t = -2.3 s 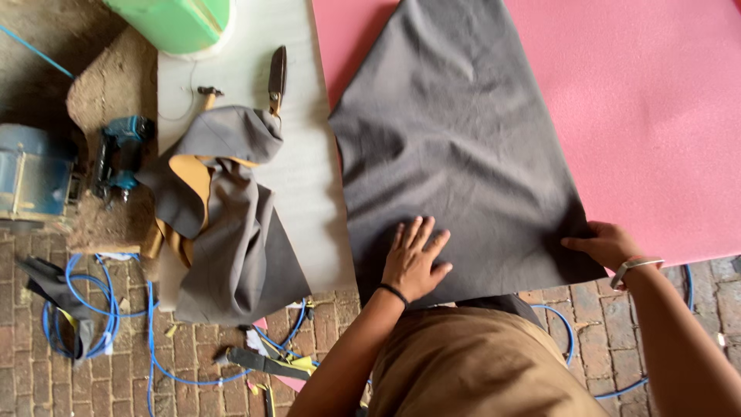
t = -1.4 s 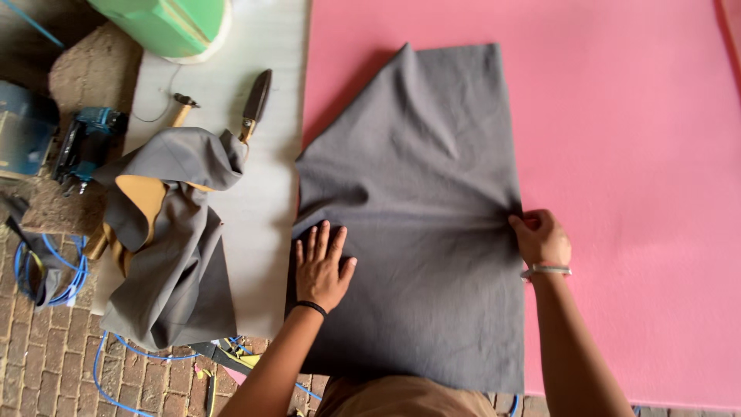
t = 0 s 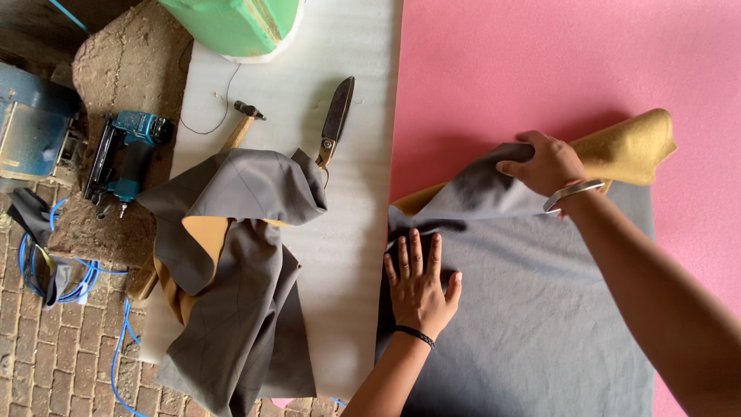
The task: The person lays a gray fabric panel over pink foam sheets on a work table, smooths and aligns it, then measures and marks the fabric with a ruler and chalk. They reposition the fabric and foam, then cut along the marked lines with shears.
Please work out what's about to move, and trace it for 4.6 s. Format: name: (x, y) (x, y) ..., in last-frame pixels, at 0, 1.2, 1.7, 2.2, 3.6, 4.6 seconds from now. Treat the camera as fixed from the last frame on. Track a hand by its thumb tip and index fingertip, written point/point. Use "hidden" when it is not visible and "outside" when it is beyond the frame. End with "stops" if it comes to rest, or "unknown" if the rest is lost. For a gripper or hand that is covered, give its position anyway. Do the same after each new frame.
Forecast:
gray fabric panel with tan backing: (521, 272) (518, 233) (505, 231) (495, 220) (459, 227) (476, 177)
left hand: (457, 273)/(434, 233) (475, 174)/(461, 128) (454, 110)/(430, 71) (462, 110)/(433, 73) (425, 83)/(405, 42) (403, 288)/(387, 253)
right hand: (498, 164)/(515, 137) (452, 75)/(457, 43) (591, 84)/(608, 88) (595, 80)/(623, 82) (552, 219)/(589, 185) (535, 298)/(583, 270)

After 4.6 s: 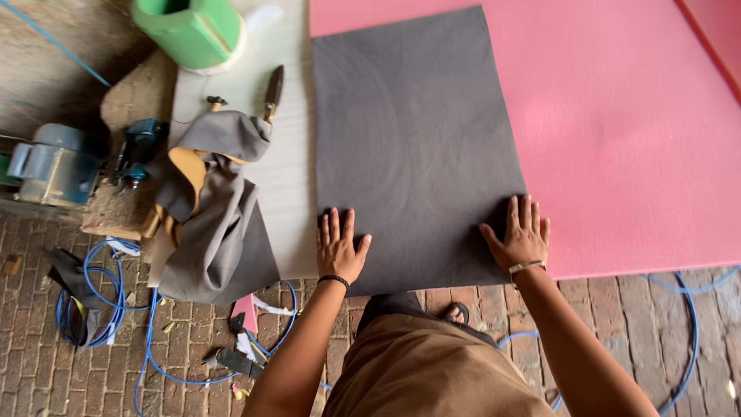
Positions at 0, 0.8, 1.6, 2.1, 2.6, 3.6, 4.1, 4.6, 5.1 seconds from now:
long steel ruler blade: outside outside outside outside outside (354, 28) (367, 28) (429, 15) (518, 2)
left hand: (367, 236)/(348, 209) (423, 114)/(409, 87) (393, 69)/(371, 49) (391, 72)/(371, 50) (397, 63)/(375, 41) (356, 66)/(325, 51) (355, 67)/(324, 53) (349, 69)/(319, 53) (339, 73)/(310, 55)
right hand: (481, 225)/(516, 194) (453, 147)/(476, 117) outside outside outside (401, 30)/(399, 34) (422, 27)/(419, 32) (488, 17)/(473, 18) (571, 3)/(558, 3)

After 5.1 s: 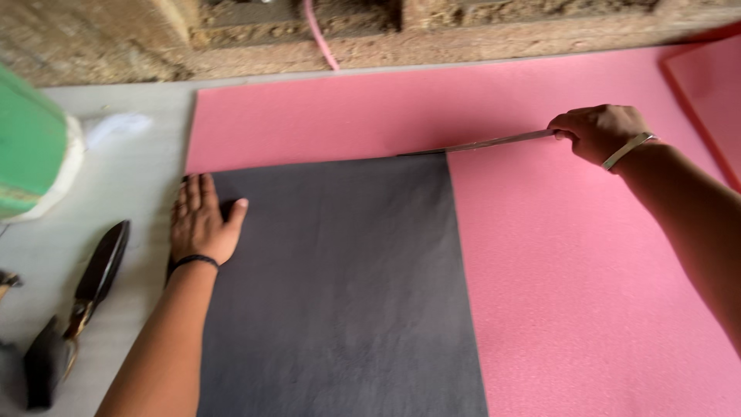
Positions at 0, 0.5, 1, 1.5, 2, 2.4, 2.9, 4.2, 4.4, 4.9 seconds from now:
gray fabric panel with tan backing: (336, 313) (336, 313) (336, 313) (336, 313) (336, 313) (336, 313) (336, 313) outside outside outside
long steel ruler blade: (492, 141) (550, 145) (469, 216) (468, 227) (467, 236) (480, 282) outside outside outside outside
left hand: (241, 200)/(200, 171) (438, 214)/(420, 172) (430, 188)/(426, 157) (437, 188)/(433, 156) (440, 189)/(436, 156) (443, 292)/(440, 243) outside/(435, 358) outside outside outside
right hand: (559, 133)/(541, 128) (640, 164)/(629, 161) (523, 281)/(512, 277) (472, 287)/(482, 252) (475, 308)/(481, 271) (487, 359)/(494, 317) outside outside outside outside

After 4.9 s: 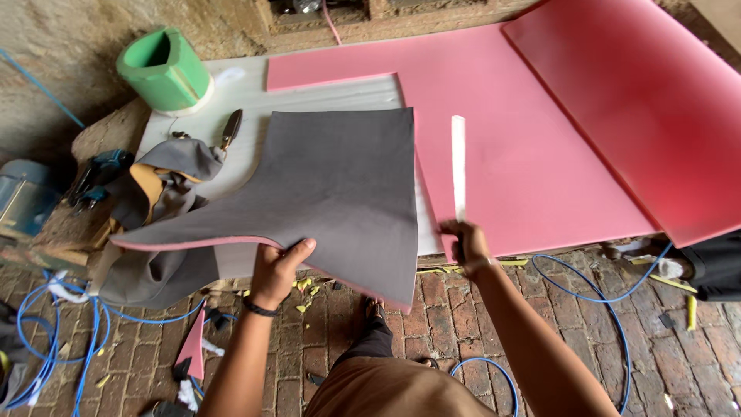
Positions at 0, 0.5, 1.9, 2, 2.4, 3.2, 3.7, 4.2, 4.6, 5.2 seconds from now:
gray fabric panel with tan backing: (324, 191) (288, 198) (449, 163) (468, 162) (485, 169) (470, 171) stops
long steel ruler blade: (459, 174) (458, 75) (503, 202) (528, 204) (591, 190) (573, 172) stops
rectangular pink foam piece: (220, 242) (386, 284) (336, 189) stops
metal spray gun: hidden hidden hidden hidden outside outside outside outside outside (482, 165)
blue spray gun air hose: (614, 319) (614, 319) (614, 319) (614, 319) (614, 319) (614, 319) (614, 319) outside outside (584, 308)
left hand: (307, 242)/(299, 262) (194, 243)/(181, 206) (412, 193)/(402, 196) (447, 186)/(438, 189) (545, 194)/(535, 196) (705, 175)/(697, 146) (708, 198)/(671, 162) (703, 196)/(666, 160) (695, 202)/(667, 192) (532, 242)/(518, 237)
right hand: (454, 225)/(441, 227) (411, 126)/(412, 128) (503, 253)/(516, 247) (523, 260)/(537, 254) (593, 233)/(606, 226) outside outside outside outside (564, 161)/(561, 99)

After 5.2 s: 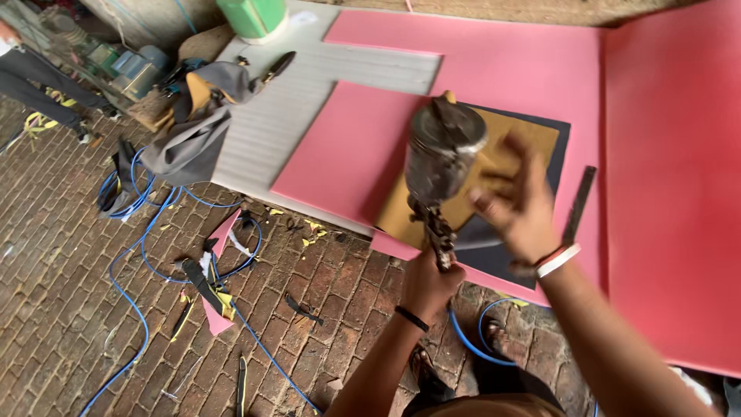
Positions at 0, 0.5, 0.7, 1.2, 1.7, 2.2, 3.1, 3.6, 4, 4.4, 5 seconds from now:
gray fabric panel with tan backing: (486, 185) (486, 185) (486, 185) (486, 185) (486, 185) (486, 185) (486, 185) (486, 185) (486, 185) (454, 186) (478, 154)
metal spray gun: (438, 174) (432, 56) (445, 49) (448, 72) (406, 36) (356, 119) (594, 165) outside outside outside hidden
blue spray gun air hose: (469, 345) (419, 233) (428, 219) (434, 224) (401, 204) (398, 270) (488, 346) outside outside (568, 402) (368, 355)
left hand: (458, 265)/(450, 256) (434, 227)/(427, 226) (390, 274)/(387, 287) (365, 255)/(354, 261) (346, 253)/(335, 259) (335, 295)/(326, 286) (400, 310)/(405, 299) (494, 285)/(499, 283) (465, 261)/(466, 244) (451, 266)/(434, 234) (433, 205)/(442, 198)
right hand: (467, 194)/(508, 133) (411, 112)/(417, 101) (429, 92)/(431, 87) (436, 110)/(437, 111) (393, 79)/(393, 71) (365, 164)/(364, 158) (549, 212)/(559, 192) outside outside outside (513, 163)/(500, 176)

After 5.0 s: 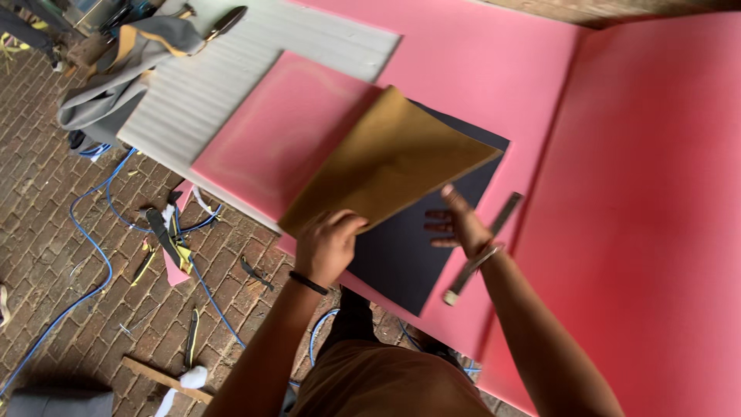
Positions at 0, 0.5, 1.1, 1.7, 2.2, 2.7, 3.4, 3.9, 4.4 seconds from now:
gray fabric panel with tan backing: (394, 185) (293, 151) (299, 161) (334, 153) (356, 172) (360, 182) stops
left hand: (352, 227)/(361, 221) (205, 149)/(198, 137) (247, 180)/(249, 173) (287, 201)/(294, 172) (338, 128)/(345, 101) (327, 103)/(327, 76) (335, 150)/(338, 120) (260, 187)/(242, 163) (338, 156)/(346, 130)
right hand: (450, 189)/(445, 193) (381, 65)/(378, 59) (302, 78)/(303, 90) (306, 111)/(306, 121) (318, 129)/(328, 127) (356, 118)/(387, 101) (300, 254)/(312, 228) (299, 238)/(317, 208) (341, 159)/(364, 138)

